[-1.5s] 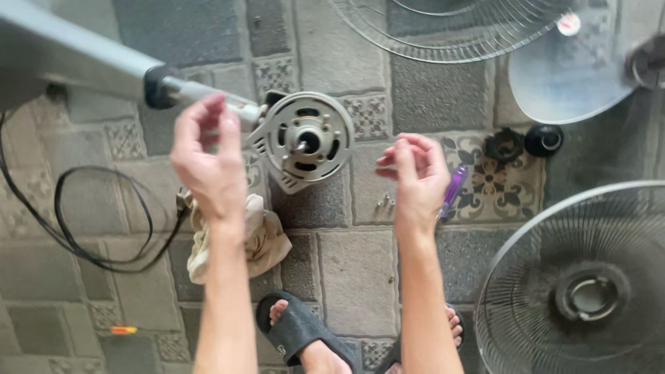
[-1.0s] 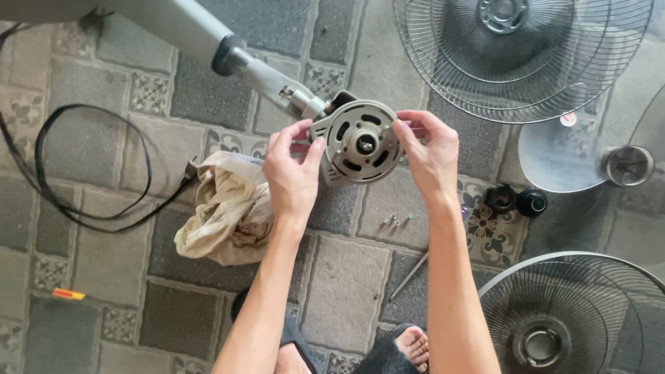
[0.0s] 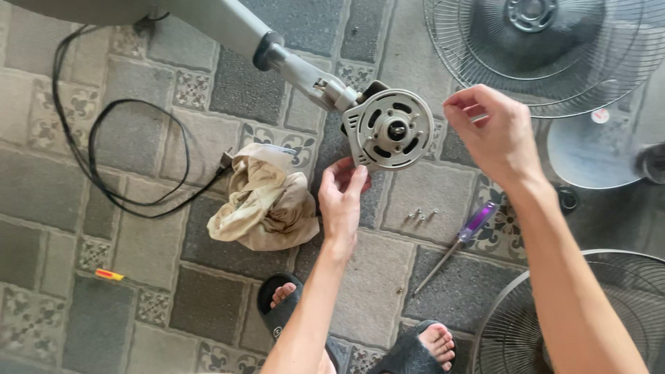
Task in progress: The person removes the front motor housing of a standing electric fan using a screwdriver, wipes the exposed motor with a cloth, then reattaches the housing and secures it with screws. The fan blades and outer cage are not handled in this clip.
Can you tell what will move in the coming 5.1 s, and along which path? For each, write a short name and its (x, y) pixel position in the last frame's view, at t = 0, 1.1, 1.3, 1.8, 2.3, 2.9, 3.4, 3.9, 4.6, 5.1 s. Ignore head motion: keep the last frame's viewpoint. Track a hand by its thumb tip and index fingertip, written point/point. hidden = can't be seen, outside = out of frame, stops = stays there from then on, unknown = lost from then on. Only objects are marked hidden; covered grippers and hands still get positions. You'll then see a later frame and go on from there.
round gray slotted front motor cover: (391, 129) (394, 132) (391, 131) (382, 133) (377, 138) (376, 137) (387, 136) (392, 143) (394, 135) (393, 135)
left hand: (358, 168)/(350, 160) (365, 163)/(357, 156) (363, 165)/(355, 159) (372, 177)/(369, 178) (397, 176)/(403, 182) (397, 172)/(404, 182) (357, 168)/(359, 172) (355, 143)/(344, 131) (368, 165)/(352, 153) (368, 162)/(356, 156)
right hand: (444, 108)/(446, 104) (511, 92)/(498, 102) (419, 82)/(419, 79) (383, 104)/(380, 92) (352, 119)/(345, 112) (344, 101)/(338, 95) (441, 99)/(440, 89) (422, 169)/(429, 153) (435, 136)/(432, 117) (434, 127)/(430, 109)

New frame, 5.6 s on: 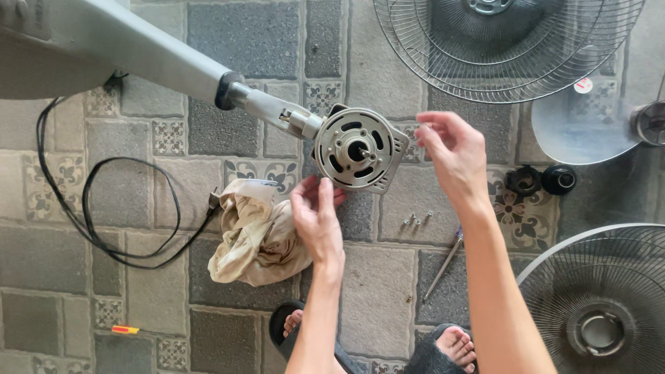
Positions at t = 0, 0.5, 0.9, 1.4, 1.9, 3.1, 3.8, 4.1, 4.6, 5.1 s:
round gray slotted front motor cover: (359, 150) (356, 149) (358, 151) (370, 148) (359, 154) (349, 158) (356, 150) (356, 148) (340, 147) (335, 145)
left hand: (324, 182)/(317, 177) (396, 192)/(399, 192) (394, 189)/(400, 191) (378, 201)/(381, 196) (324, 191)/(327, 184) (322, 191)/(314, 181) (310, 156)/(307, 147) (310, 156)/(306, 147) (307, 153)/(302, 145) (304, 154)/(299, 149)
right hand: (423, 126)/(420, 114) (337, 119)/(325, 108) (334, 133)/(321, 123) (357, 115)/(353, 103) (385, 127)/(387, 116) (372, 131)/(370, 116) (395, 147)/(400, 139) (396, 144)/(399, 131) (374, 115)/(375, 99) (344, 110)/(338, 99)

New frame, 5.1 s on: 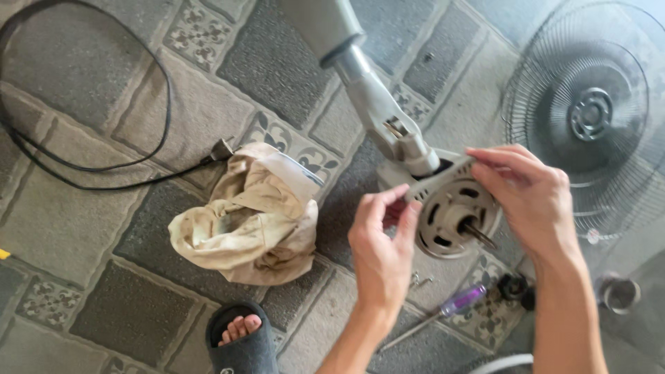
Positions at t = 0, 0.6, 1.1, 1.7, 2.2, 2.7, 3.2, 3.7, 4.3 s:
round gray slotted front motor cover: (455, 211) (452, 206) (449, 193) (451, 190) (451, 202) (442, 207) (433, 208) (430, 204) (450, 199)
left hand: (421, 206)/(408, 190) (418, 203)/(402, 189) (422, 219)/(403, 201) (435, 226)/(409, 200) (443, 238)/(417, 208) (420, 235)/(407, 216) (414, 236)/(399, 221) (403, 237)/(389, 227) (425, 239)/(410, 231)
right hand: (477, 174)/(474, 155) (471, 169)/(468, 154) (486, 197)/(485, 177) (485, 208)/(485, 183) (483, 237)/(483, 205) (464, 251)/(467, 222) (451, 247)/(447, 240) (452, 249)/(451, 243) (491, 223)/(486, 219)

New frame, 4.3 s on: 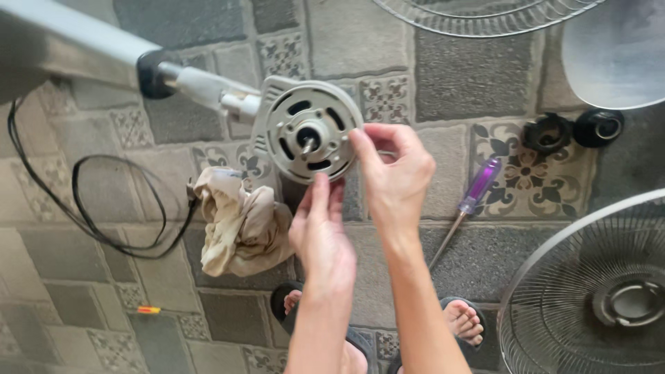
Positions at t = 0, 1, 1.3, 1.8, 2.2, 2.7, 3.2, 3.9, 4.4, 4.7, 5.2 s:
round gray slotted front motor cover: (309, 132) (322, 118) (319, 119) (324, 119) (310, 135) (316, 139) (318, 132) (321, 142) (333, 136) (324, 148) (329, 137)
left hand: (319, 182)/(319, 177) (311, 160)/(321, 177) (311, 161)/(321, 181) (303, 158)/(317, 163) (301, 164)/(319, 141) (310, 167)/(327, 147) (310, 164)/(322, 147) (259, 160)/(269, 147) (272, 155)/(278, 146) (273, 158)/(277, 139) (286, 152)/(294, 126)
right hand: (354, 132)/(362, 125) (349, 159)/(346, 173) (344, 161)/(341, 176) (359, 157)/(364, 150) (354, 152)/(370, 127) (367, 147)/(375, 130) (366, 106)/(359, 87) (324, 92)/(314, 84) (345, 79)/(326, 77) (376, 156)/(392, 112) (388, 159)/(401, 124)

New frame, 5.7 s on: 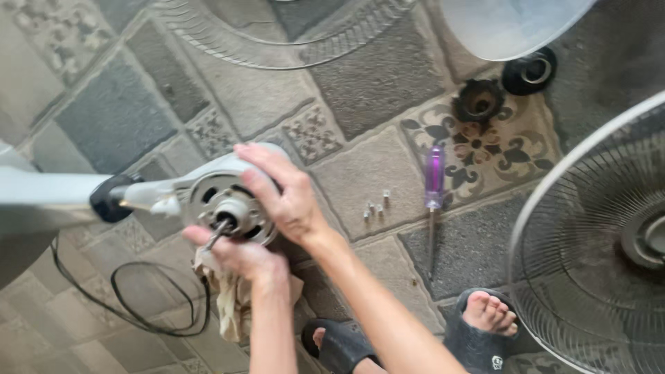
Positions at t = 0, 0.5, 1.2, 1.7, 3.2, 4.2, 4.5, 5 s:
round gray slotted front motor cover: (229, 210) (240, 210) (226, 199) (223, 193) stops
left hand: (187, 238)/(207, 205) (205, 235)/(220, 216) (235, 232)/(227, 213) (286, 226)/(166, 229) (282, 224)/(179, 218) (282, 224)/(176, 219) (282, 223)/(178, 216) (283, 218)/(175, 222)
right hand: (252, 179)/(246, 156) (230, 175)/(226, 159) (213, 161)/(211, 145) (231, 153)/(225, 135) (223, 152)/(219, 137) (225, 147)/(219, 138) (226, 145)/(220, 137) (224, 150)/(217, 136)

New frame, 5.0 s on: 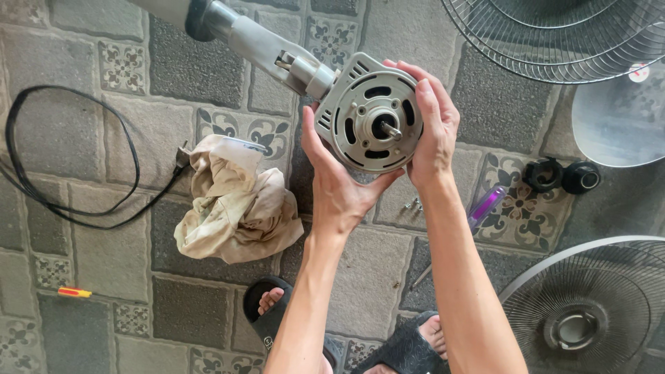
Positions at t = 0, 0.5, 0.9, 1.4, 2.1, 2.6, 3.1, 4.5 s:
left hand: (402, 173)/(300, 110) (348, 130)/(314, 106) (330, 115)/(321, 108) (333, 118)/(321, 106) (327, 113)/(319, 103) (322, 116)/(317, 105) (323, 117)/(317, 106) (395, 173)/(295, 111)
right hand: (423, 83)/(403, 65) (424, 75)/(401, 59) (412, 72)/(391, 65) (414, 71)/(393, 66) (406, 55)/(384, 47) (366, 56)/(345, 53) (366, 56)/(345, 55) (438, 123)/(435, 79)

